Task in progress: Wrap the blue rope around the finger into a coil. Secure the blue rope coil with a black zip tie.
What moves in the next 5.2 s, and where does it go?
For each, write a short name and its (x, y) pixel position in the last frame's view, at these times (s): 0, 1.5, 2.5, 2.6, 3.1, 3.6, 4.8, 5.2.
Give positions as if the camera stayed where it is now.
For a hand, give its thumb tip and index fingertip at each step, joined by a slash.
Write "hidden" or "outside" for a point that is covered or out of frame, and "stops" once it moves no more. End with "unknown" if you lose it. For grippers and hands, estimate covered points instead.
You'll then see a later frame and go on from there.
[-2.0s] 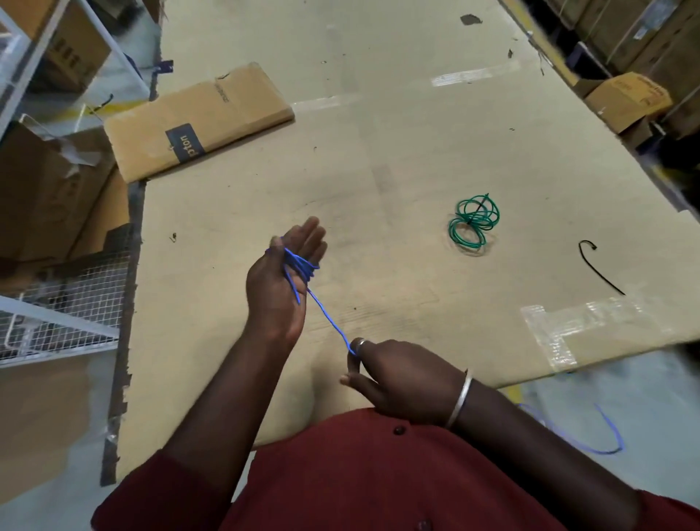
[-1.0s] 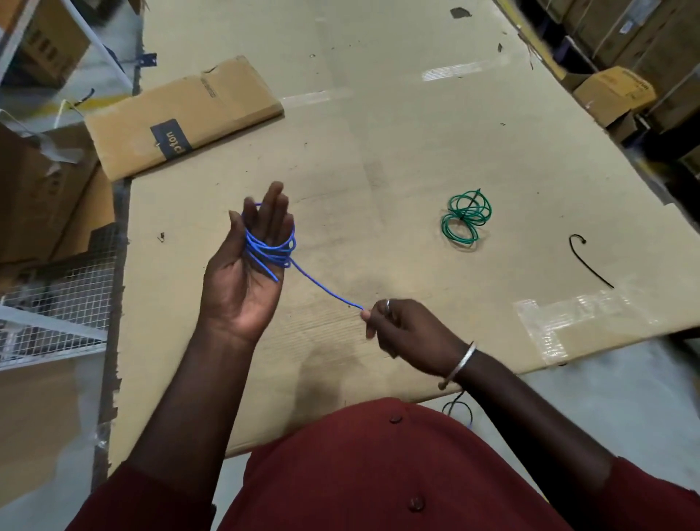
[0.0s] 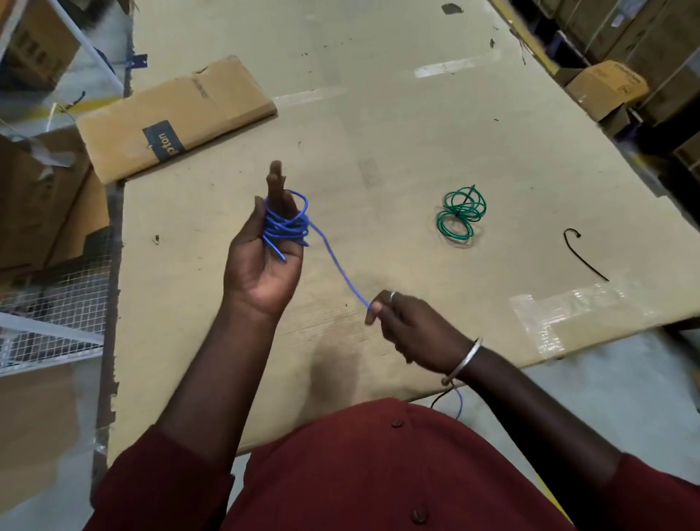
blue rope: (288, 227) (331, 312) (328, 311) (327, 321) (320, 296) (324, 294) (333, 316) (338, 318)
black zip tie: (579, 256) (579, 256) (579, 256) (579, 256) (579, 256) (579, 256) (579, 256) (559, 240)
left hand: (275, 202)/(292, 183) (336, 286)/(337, 322) (323, 292)/(323, 334) (325, 299)/(321, 343) (297, 264)/(308, 290) (298, 266)/(302, 281) (320, 287)/(322, 315) (323, 284)/(330, 322)
right hand: (375, 307)/(372, 325) (384, 321)/(369, 318) (376, 307)/(360, 311) (382, 294)/(373, 300) (385, 295)/(378, 291) (362, 324)/(367, 313) (546, 253)/(552, 257) (557, 257)/(556, 256)

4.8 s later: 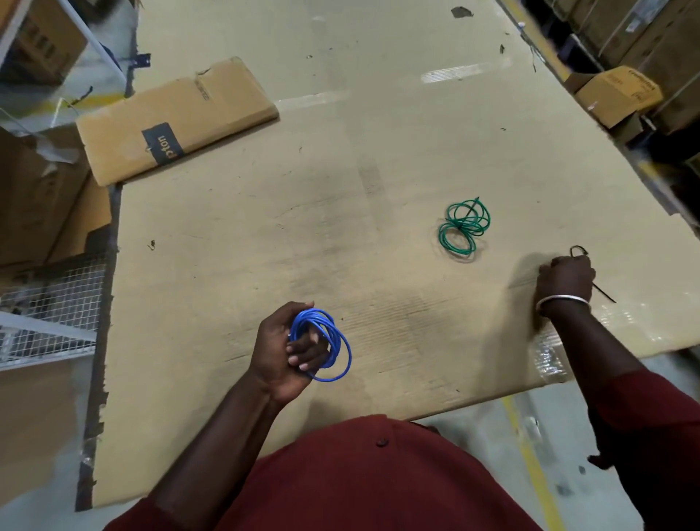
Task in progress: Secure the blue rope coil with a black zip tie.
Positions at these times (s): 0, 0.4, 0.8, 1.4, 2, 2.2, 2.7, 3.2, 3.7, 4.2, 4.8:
blue rope: (324, 338) (329, 341) (319, 338) (334, 360) (326, 337) (328, 320) (360, 330) (404, 339) (424, 379) (374, 362) (356, 418)
black zip tie: (588, 278) (563, 265) (508, 268) (411, 307) (399, 340) (400, 370) (426, 383) (516, 408) (561, 441) (438, 444) (388, 490)
left hand: (311, 307)/(311, 339) (315, 304)/(319, 346) (310, 303)/(300, 335) (326, 328)/(319, 349) (311, 310)/(311, 324) (310, 299)/(312, 310) (341, 302)/(348, 318) (388, 312)/(399, 336) (418, 342)/(421, 367) (374, 319)/(381, 329) (366, 356)/(378, 356)
right hand: (550, 270)/(556, 274) (562, 276)/(560, 273) (502, 269)/(493, 262) (418, 305)/(417, 293) (411, 308)/(418, 297) (413, 308)/(427, 307) (394, 336)/(411, 347) (428, 353)/(435, 351) (451, 380)/(461, 383) (394, 368)/(402, 373) (409, 363)/(395, 367)

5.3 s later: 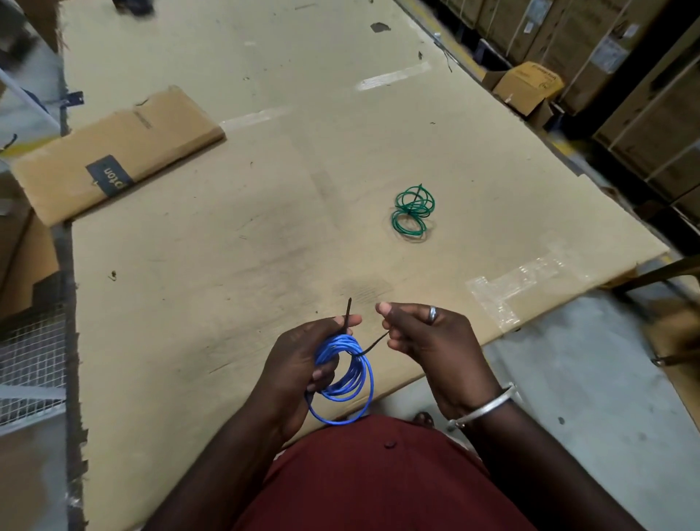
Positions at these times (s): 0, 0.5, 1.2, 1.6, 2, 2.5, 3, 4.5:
blue rope: (343, 376) (353, 381) (347, 377) (347, 373) (344, 371) (343, 366) (339, 368) (330, 322)
black zip tie: (362, 349) (380, 345) (374, 343) (372, 340) (370, 340) (366, 332) (362, 319) (365, 291)
left hand: (339, 325)/(358, 323) (357, 324)/(368, 324) (356, 321)/(365, 320) (356, 317)/(364, 316) (355, 314)/(360, 313) (348, 311)/(351, 312) (346, 313)/(352, 319) (314, 277)/(319, 284)
right hand: (383, 309)/(378, 316) (382, 306)/(380, 314) (377, 306)/(375, 314) (372, 300)/(370, 312) (367, 304)/(364, 314) (368, 310)/(366, 311) (368, 298)/(366, 288) (404, 263)/(405, 255)

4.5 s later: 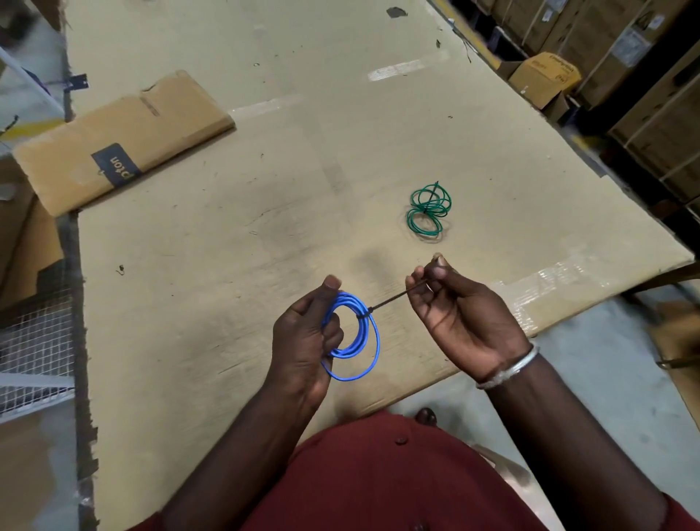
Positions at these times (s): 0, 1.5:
blue rope: (351, 332) (427, 246)
black zip tie: (387, 300) (435, 220)
left hand: (335, 284)/(340, 292) (418, 237)/(409, 239)
right hand: (430, 272)/(431, 263) (443, 239)/(444, 247)

